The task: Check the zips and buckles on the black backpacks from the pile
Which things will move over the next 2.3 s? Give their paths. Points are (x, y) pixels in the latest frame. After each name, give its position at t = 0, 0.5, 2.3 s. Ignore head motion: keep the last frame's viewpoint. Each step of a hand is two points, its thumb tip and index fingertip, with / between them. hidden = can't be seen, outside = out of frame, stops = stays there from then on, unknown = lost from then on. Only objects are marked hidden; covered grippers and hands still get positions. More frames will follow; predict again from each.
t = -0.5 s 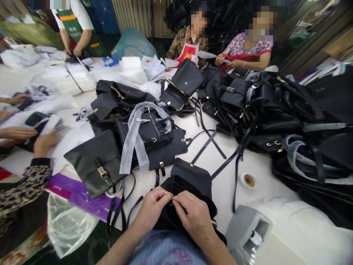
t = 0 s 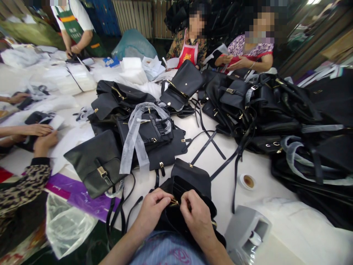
black backpack with gold zip: (185, 201) (183, 201) (169, 154)
left hand: (171, 198)/(175, 200) (170, 197)/(173, 201) (148, 158)/(155, 162)
right hand: (184, 198)/(182, 206) (196, 206)/(192, 211) (167, 201)/(164, 194)

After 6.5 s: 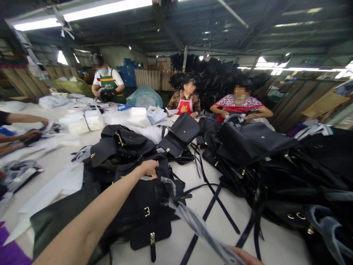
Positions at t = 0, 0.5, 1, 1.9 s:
black backpack with plastic-wrapped straps: (142, 197) (129, 210) outside outside
left hand: (153, 178)/(156, 171) (145, 208)/(144, 210) outside outside

